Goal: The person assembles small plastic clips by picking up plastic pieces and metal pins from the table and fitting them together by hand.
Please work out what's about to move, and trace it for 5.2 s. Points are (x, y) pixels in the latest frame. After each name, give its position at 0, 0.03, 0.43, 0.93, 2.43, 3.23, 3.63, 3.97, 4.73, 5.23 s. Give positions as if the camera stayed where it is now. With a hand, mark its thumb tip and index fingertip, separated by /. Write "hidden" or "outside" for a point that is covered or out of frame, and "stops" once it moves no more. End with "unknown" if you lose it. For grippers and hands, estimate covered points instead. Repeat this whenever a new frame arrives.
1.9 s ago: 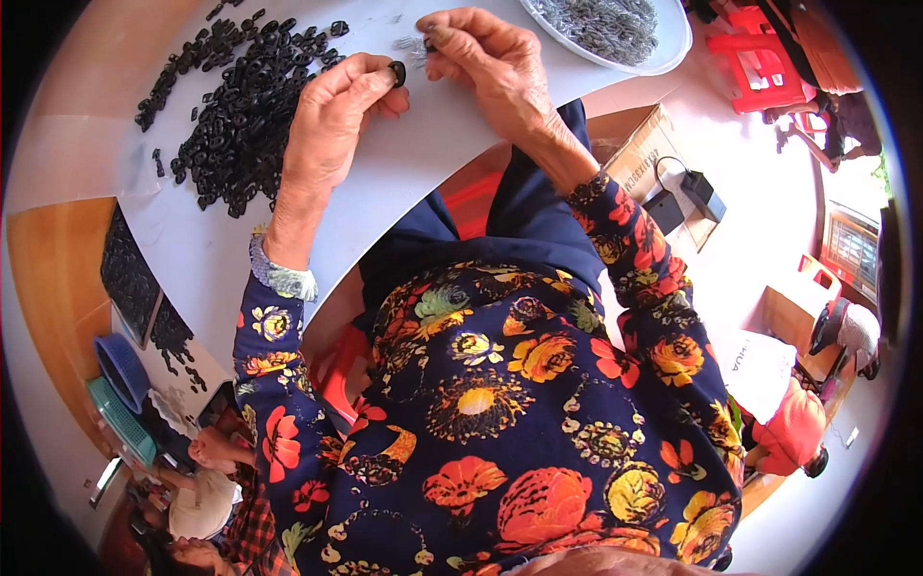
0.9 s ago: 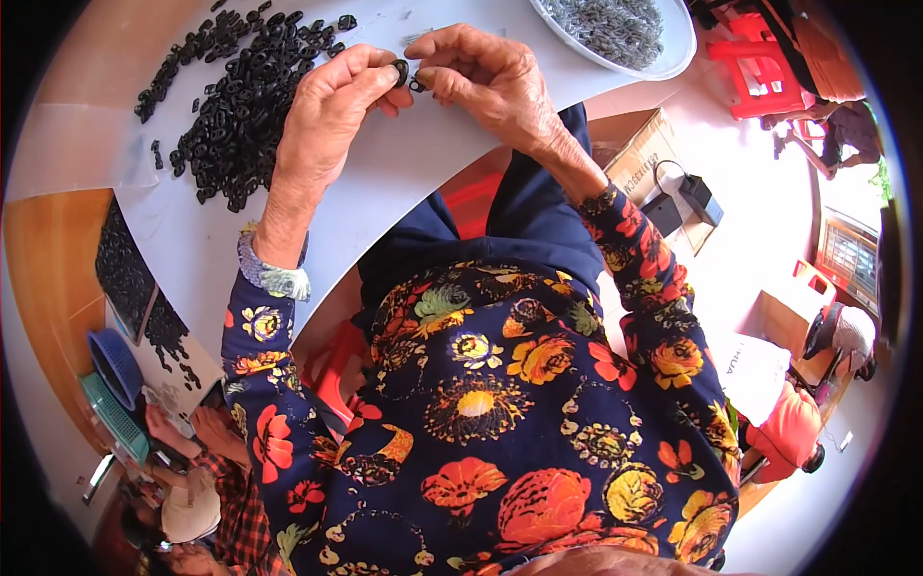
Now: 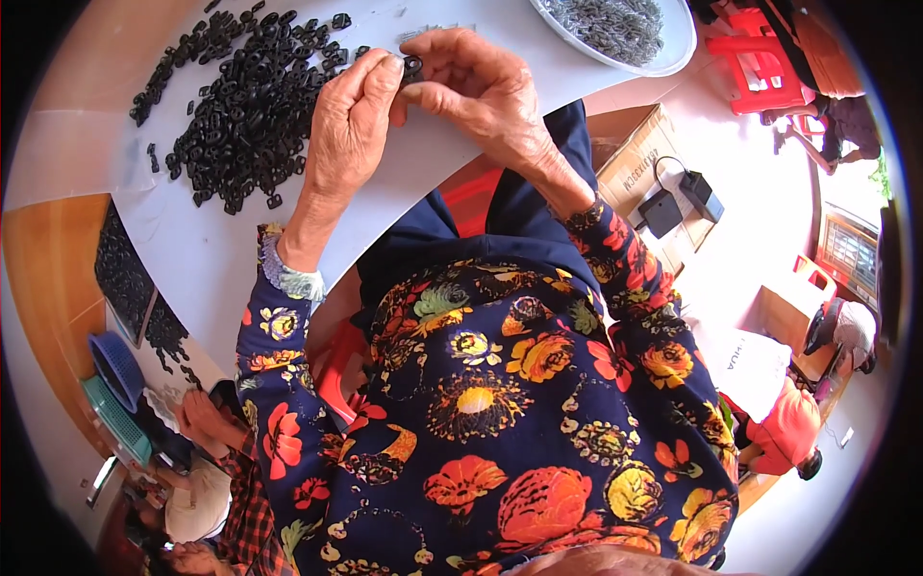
black plastic clip body: (411, 66) (410, 66) (406, 73) (410, 67) (421, 88) (419, 82) stops
right hand: (415, 88)/(409, 54) (411, 93)/(406, 57) (405, 101)/(404, 64) (423, 83)/(412, 51) (409, 114)/(422, 83) (411, 102)/(417, 79) (411, 102)/(409, 72) (414, 101)/(406, 71) (430, 64)/(431, 88) (422, 68)/(425, 89)

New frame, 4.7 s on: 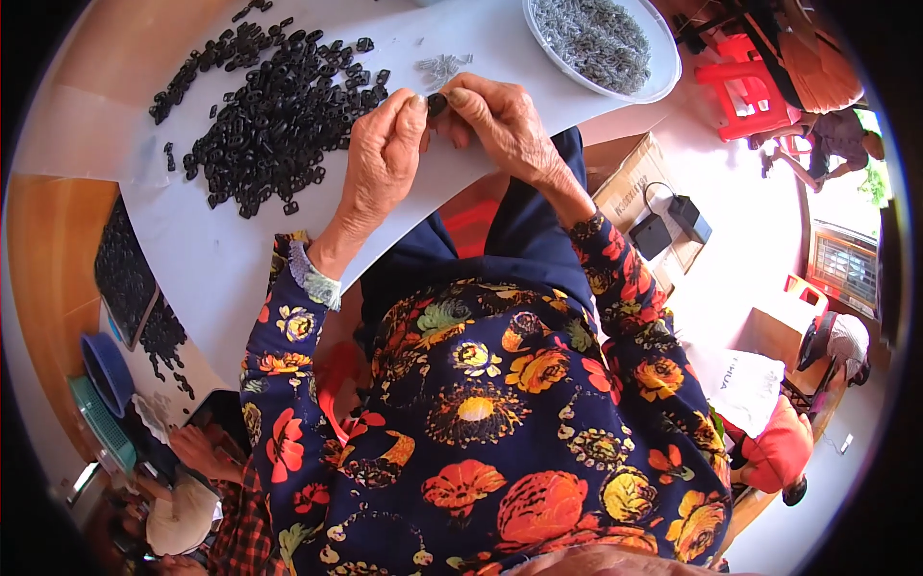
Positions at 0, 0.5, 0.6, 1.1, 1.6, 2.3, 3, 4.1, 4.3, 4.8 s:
small black plastic clip lever: hidden hidden hidden hidden hidden hidden (392, 70) (439, 121) (427, 123) (426, 123)
left hand: (423, 96)/(413, 123) (421, 100)/(413, 115) (420, 98)/(413, 114) (416, 118)/(415, 148) (417, 127)/(419, 153) (442, 126)/(443, 155) (395, 92)/(404, 100) (423, 121)/(436, 126) (414, 123)/(426, 127) (419, 122)/(427, 125)
right hand: (447, 92)/(445, 115) (439, 96)/(439, 116) (438, 99)/(438, 115) (446, 106)/(447, 117) outside (384, 45)/(378, 33) (395, 59)/(382, 46) (443, 21)/(449, 24) (428, 20)/(436, 19) (447, 104)/(433, 98)

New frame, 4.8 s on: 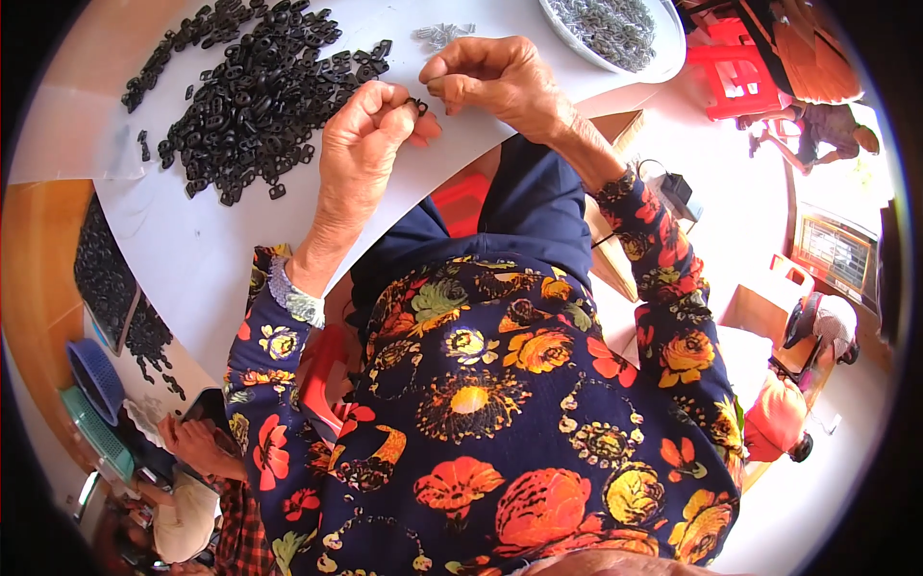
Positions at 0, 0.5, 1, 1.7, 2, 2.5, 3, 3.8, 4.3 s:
small black plastic clip lever: (418, 107) (415, 105) (405, 95) (405, 95) (400, 91) (402, 92) (406, 100) (396, 94) (391, 85)
small metal spring pin: (427, 84) (417, 90) (409, 91) (409, 89) (413, 87) (410, 93) (413, 100) (405, 99) hidden
left hand: (411, 106)/(419, 108) (409, 107)/(415, 107) (405, 103)/(414, 94) (400, 97)/(415, 105) (396, 95)/(414, 100) (397, 98)/(412, 100) (408, 109)/(417, 111) (396, 100)/(403, 108) (391, 92)/(400, 101)
right hand: (441, 86)/(426, 80) (427, 88)/(415, 81) (424, 91)/(412, 82) (420, 79)/(411, 66) (423, 76)/(416, 63) (420, 82)/(414, 71) (422, 89)/(410, 75) (404, 71)/(401, 80) (395, 71)/(397, 79)

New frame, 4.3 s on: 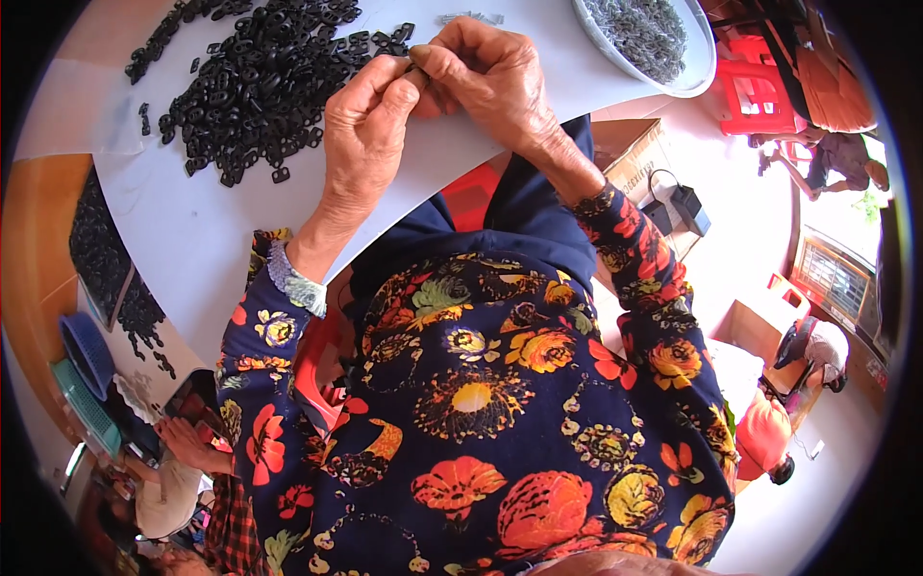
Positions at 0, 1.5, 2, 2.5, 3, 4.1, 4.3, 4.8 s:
small black plastic clip lever: (415, 69) (442, 87) (448, 78) (448, 75) (444, 82) (448, 84) (451, 73) (447, 68)
black plastic clip body: hidden hidden hidden hidden hidden (302, 47) (357, 55) (418, 62)
left hand: (415, 76)/(423, 87) (423, 82)/(453, 97) (373, 93)/(383, 105) (292, 39)/(300, 19) (303, 58)/(308, 38) (295, 51)/(301, 41) (336, 46)/(362, 44) (410, 49)/(426, 55)
right hand: (421, 56)/(422, 64) (449, 87)/(434, 81) (450, 74)/(446, 76) (446, 81)/(430, 75) (447, 88)/(432, 82) (453, 84)/(437, 78) (452, 80)/(434, 70) (455, 71)/(444, 48)

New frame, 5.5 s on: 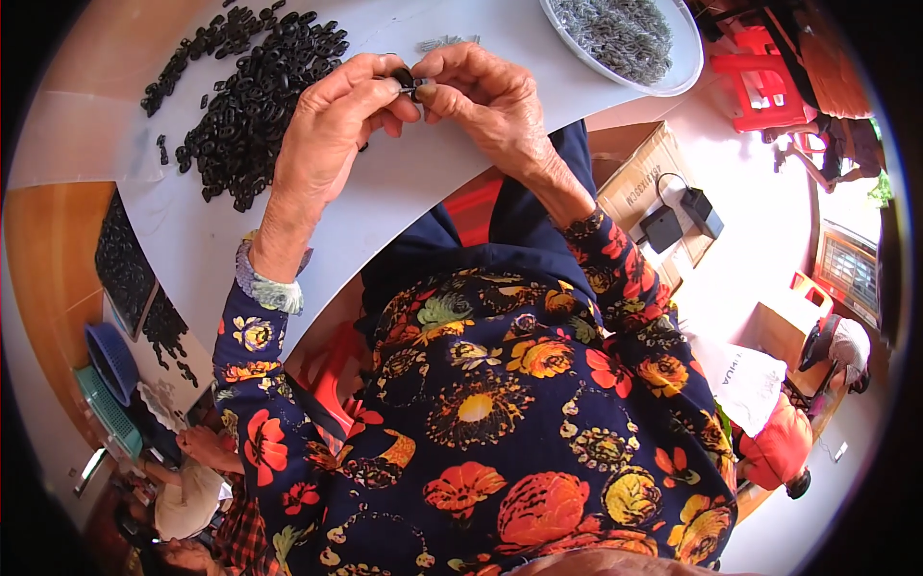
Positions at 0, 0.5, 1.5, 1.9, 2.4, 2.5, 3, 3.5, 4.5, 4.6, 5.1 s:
black plastic clip body: (402, 79) (406, 80) (400, 79) (402, 74) (419, 70) (418, 70) (415, 73) (410, 76) (414, 95) (415, 94) (424, 88)
left hand: (391, 74)/(411, 67) (397, 84)/(410, 71) (384, 82)/(389, 68) (388, 76)/(395, 61) (409, 71)/(413, 75) (410, 70)/(414, 79) (406, 71)/(404, 84) (400, 76)/(400, 90) (399, 81)/(395, 94) (401, 80)/(398, 95) (407, 80)/(407, 90)
right hand: (428, 91)/(422, 76) (429, 93)/(414, 70) (432, 86)/(424, 75) (429, 100)/(419, 63) (433, 92)/(425, 57) (433, 89)/(426, 56) (435, 84)/(427, 56) (431, 87)/(420, 58) (413, 117)/(411, 81) (414, 118)/(415, 84) (422, 107)/(424, 80)

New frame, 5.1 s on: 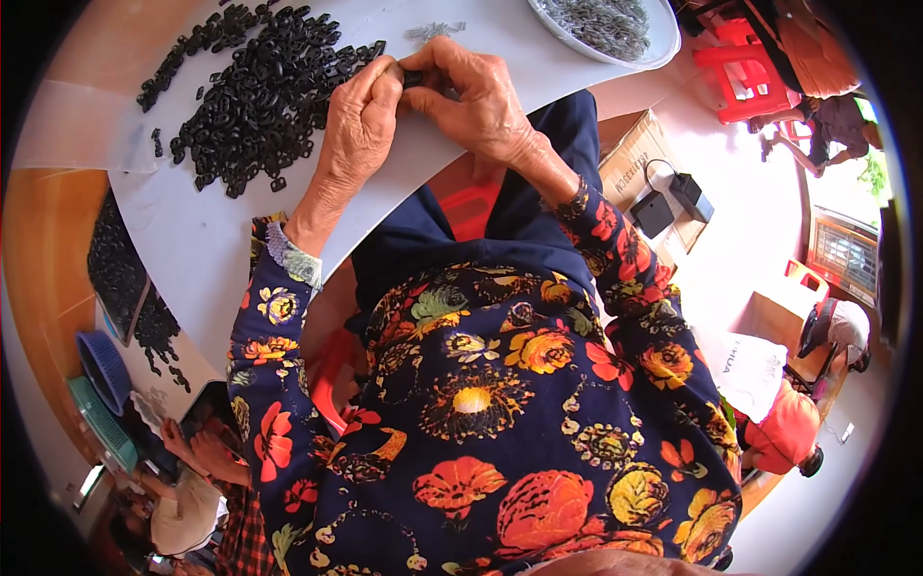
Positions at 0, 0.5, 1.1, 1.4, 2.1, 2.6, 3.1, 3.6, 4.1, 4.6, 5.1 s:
small black plastic clip lever: hidden hidden hidden hidden hidden hidden hidden (386, 48) (385, 51) (412, 83) (424, 90)
left hand: (395, 70)/(395, 81) (394, 70)/(398, 78) (378, 74)/(395, 118) (399, 70)/(413, 115) (411, 71)/(420, 110) (407, 70)/(424, 112) (407, 72)/(422, 113) (426, 78)/(426, 113) (417, 77)/(424, 106) (408, 81)/(417, 83) (417, 86)/(425, 89)

